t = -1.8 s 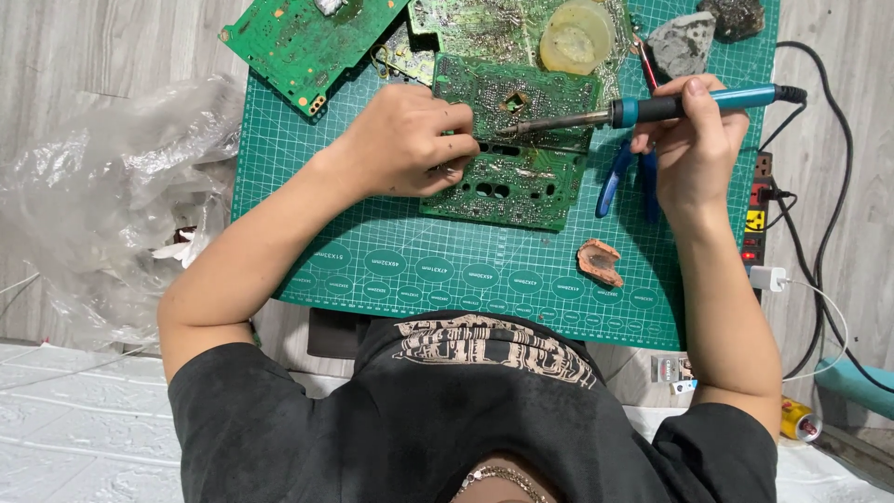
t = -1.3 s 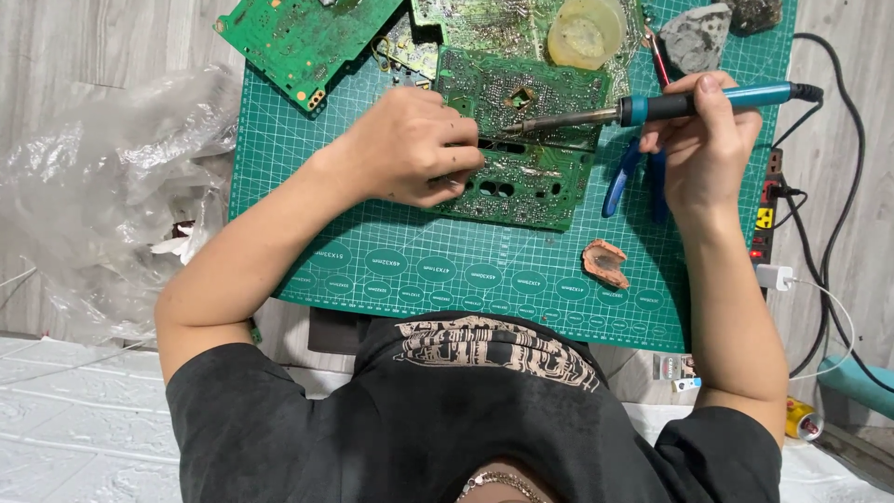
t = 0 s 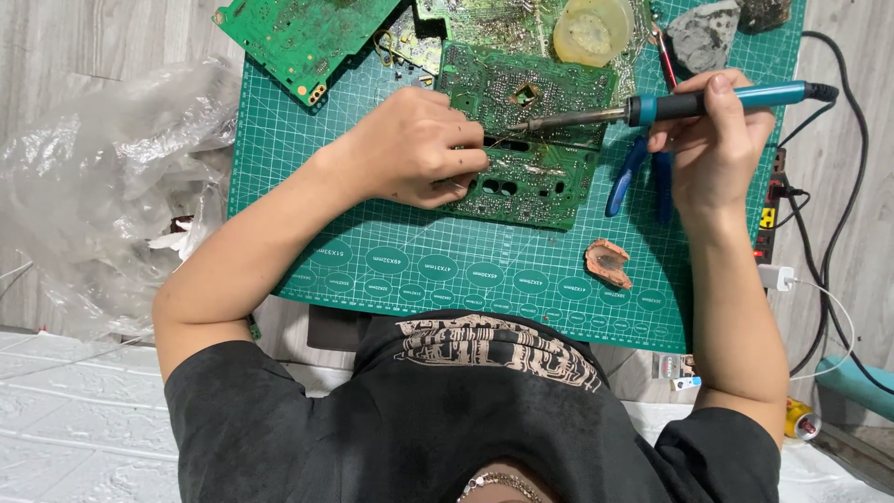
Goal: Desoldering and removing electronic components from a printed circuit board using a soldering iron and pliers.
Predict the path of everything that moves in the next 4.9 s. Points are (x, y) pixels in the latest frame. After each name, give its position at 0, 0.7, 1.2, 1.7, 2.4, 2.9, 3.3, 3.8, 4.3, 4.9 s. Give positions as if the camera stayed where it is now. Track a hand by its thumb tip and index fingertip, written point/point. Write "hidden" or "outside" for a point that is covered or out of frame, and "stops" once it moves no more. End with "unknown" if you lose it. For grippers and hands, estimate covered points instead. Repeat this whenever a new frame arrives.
teal soldering iron: (675, 106) (677, 106) (677, 105) (675, 107) (680, 106) (737, 85) (738, 87) (733, 89) (720, 92) (719, 92)
coil of silver solder wire: (458, 182) (458, 181) (457, 180) (459, 179) (459, 179) (452, 166) (451, 145) (462, 134) (466, 130) (467, 127)
left hand: (468, 171)/(464, 165) (468, 168)/(463, 166) (468, 168)/(462, 163) (467, 170)/(463, 164) (466, 168)/(460, 163) (467, 150)/(456, 153) (487, 146)/(480, 129) (490, 101)/(475, 109) (493, 98)/(473, 107) (495, 96)/(475, 102)
right hand: (712, 82)/(681, 98) (716, 80)/(685, 98) (715, 79)/(685, 97) (715, 81)/(684, 98) (720, 81)/(688, 98) (803, 56)/(757, 76) (810, 58)/(761, 80) (801, 59)/(753, 81) (789, 62)/(743, 83) (785, 62)/(739, 83)

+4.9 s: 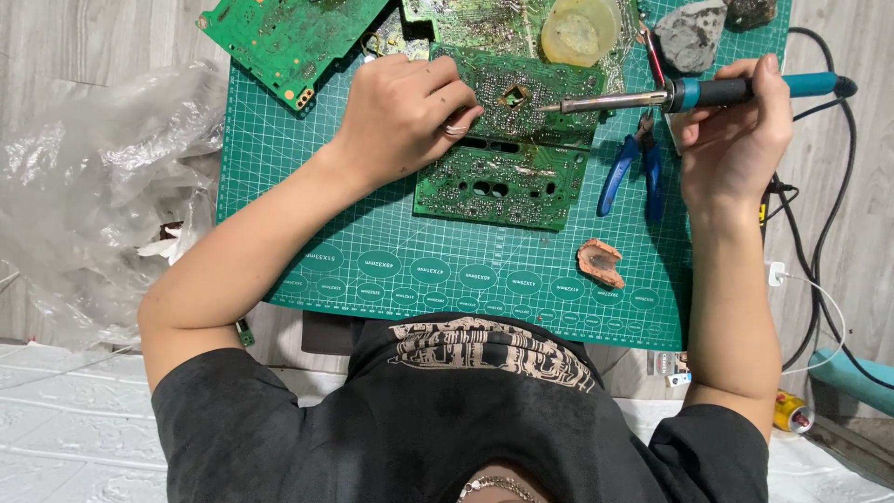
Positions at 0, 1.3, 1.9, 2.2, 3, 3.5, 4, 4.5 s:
teal soldering iron: (704, 92) (759, 62) (752, 58) (741, 57) stops
blue-handled cutting pliers: (637, 158) (637, 158) (637, 158) (637, 158) (636, 155) (671, 135) (692, 117) (655, 128)
left hand: (481, 99)/(461, 105) (476, 123)/(469, 120) (479, 128)/(470, 123) (479, 126)/(472, 119) (464, 107)/(463, 114) (468, 102)/(464, 110) (463, 108)/(458, 115) (460, 103)/(455, 114)
right hand: (769, 61)/(724, 82) (816, 71)/(769, 83) (773, 83)/(750, 86) (782, 85)/(772, 107) (604, 192)/(674, 173) (669, 171)/(697, 154) (683, 181)/(694, 123) (670, 142)/(657, 116)

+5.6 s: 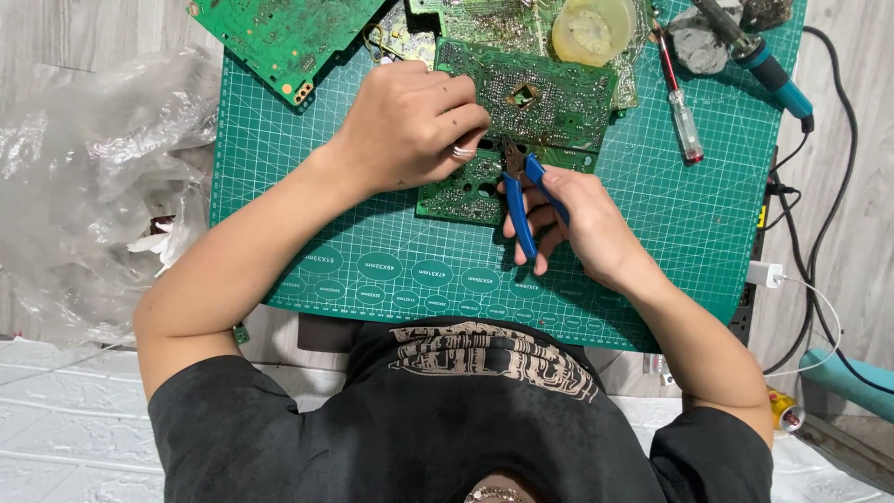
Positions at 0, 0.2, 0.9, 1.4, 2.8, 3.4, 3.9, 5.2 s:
blue-handled cutting pliers: (528, 196) (528, 195) (527, 192) (527, 191) (525, 191) (518, 213) (684, 131) (654, 155)
coil of silver solder wire: (462, 152) (462, 152) (463, 153) (463, 153) (462, 152) (458, 150) (415, 102) (467, 113)
left hand: (480, 118)/(469, 123) (479, 118)/(471, 123) (480, 119)/(470, 125) (482, 119)/(472, 126) (484, 115)/(472, 123) (476, 114)/(466, 121) (419, 100)/(411, 100) (447, 101)/(532, 89)
right hand: (539, 172)/(503, 198) (540, 172)/(505, 200) (541, 172)/(503, 199) (542, 172)/(507, 200) (542, 179)/(506, 203) (532, 195)/(508, 226) (705, 134)/(695, 177) (648, 164)/(683, 172)

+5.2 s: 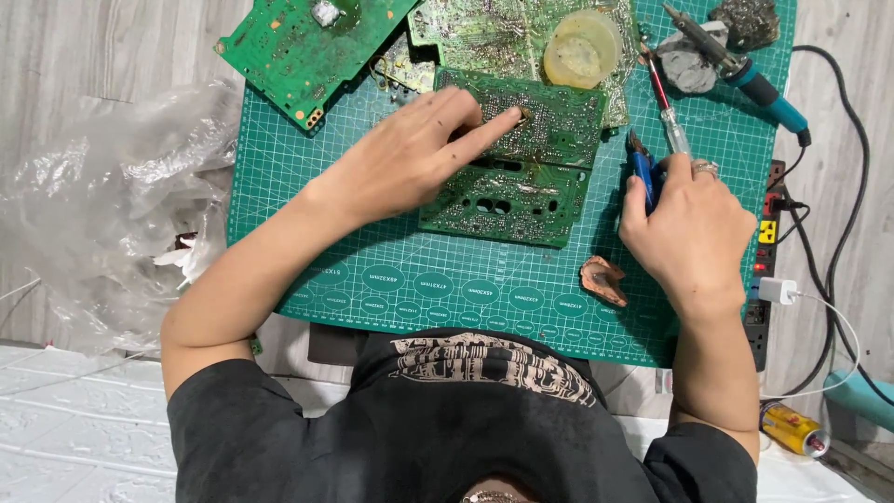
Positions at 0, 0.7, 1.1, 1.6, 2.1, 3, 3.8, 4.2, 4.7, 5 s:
coil of silver solder wire: (458, 133) (465, 112) (459, 153) (478, 159) (477, 134) (340, 41) hidden hidden (404, 97) (362, 67)
tangle of copper wire: hidden hidden hidden (383, 138) (383, 138) (383, 138) (352, 126) (361, 92) (365, 134) (367, 153)
left hand: (441, 123)/(515, 110) (457, 110)/(455, 95) (465, 129)/(485, 148) (487, 156)/(485, 157) (465, 136)/(470, 133) (340, 52)/(333, 49) (318, 65)/(286, 31) (384, 92)/(335, 3) (410, 103)/(409, 86) (357, 88)/(350, 84)
right hand: (637, 179)/(672, 186) (637, 175)/(673, 180) (638, 175)/(672, 180) (637, 175)/(671, 179) (625, 187)/(670, 182) (603, 157)/(621, 120) (604, 160)/(623, 122) (604, 160)/(627, 121) (603, 160)/(623, 121) (603, 159)/(620, 123)

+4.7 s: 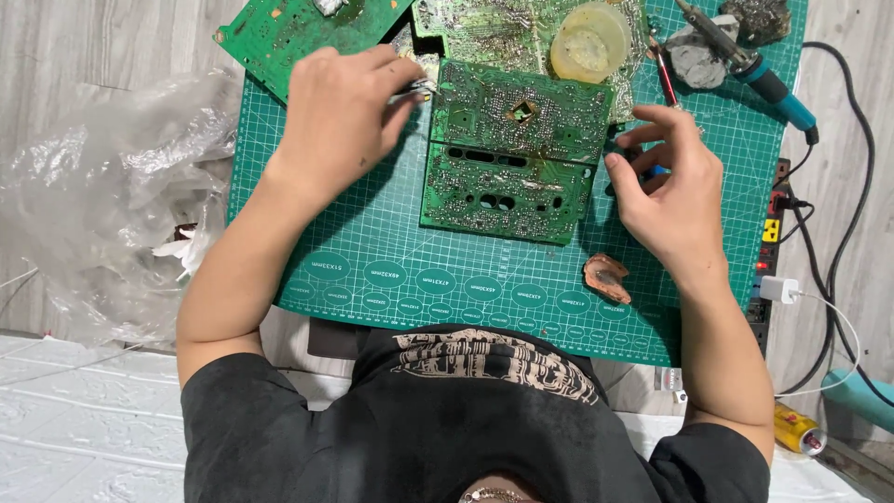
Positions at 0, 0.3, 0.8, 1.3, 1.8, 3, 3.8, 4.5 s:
green circuit board with slots and diamond hole: (514, 152) (514, 152) (514, 152) (514, 152) (516, 152) (521, 181) (513, 183) (519, 175)
coil of silver solder wire: (409, 89) (366, 58) (376, 63) (378, 70) (403, 143) (417, 101) (404, 113) (407, 81)
tangle of copper wire: (369, 127) (371, 147) (371, 147) hidden hidden hidden hidden hidden
left hand: (415, 96)/(415, 78) (361, 80)/(354, 75) (370, 75)/(370, 64) (389, 61)/(399, 62) (424, 174)/(405, 140) (453, 137)/(426, 93) (442, 115)/(429, 149) (444, 92)/(441, 84)
right hand: (611, 157)/(633, 117) (612, 156)/(630, 119) (610, 158)/(628, 120) (614, 156)/(640, 113) (618, 157)/(656, 82) (643, 159)/(638, 135) (615, 162)/(597, 152) (600, 175)/(603, 144)

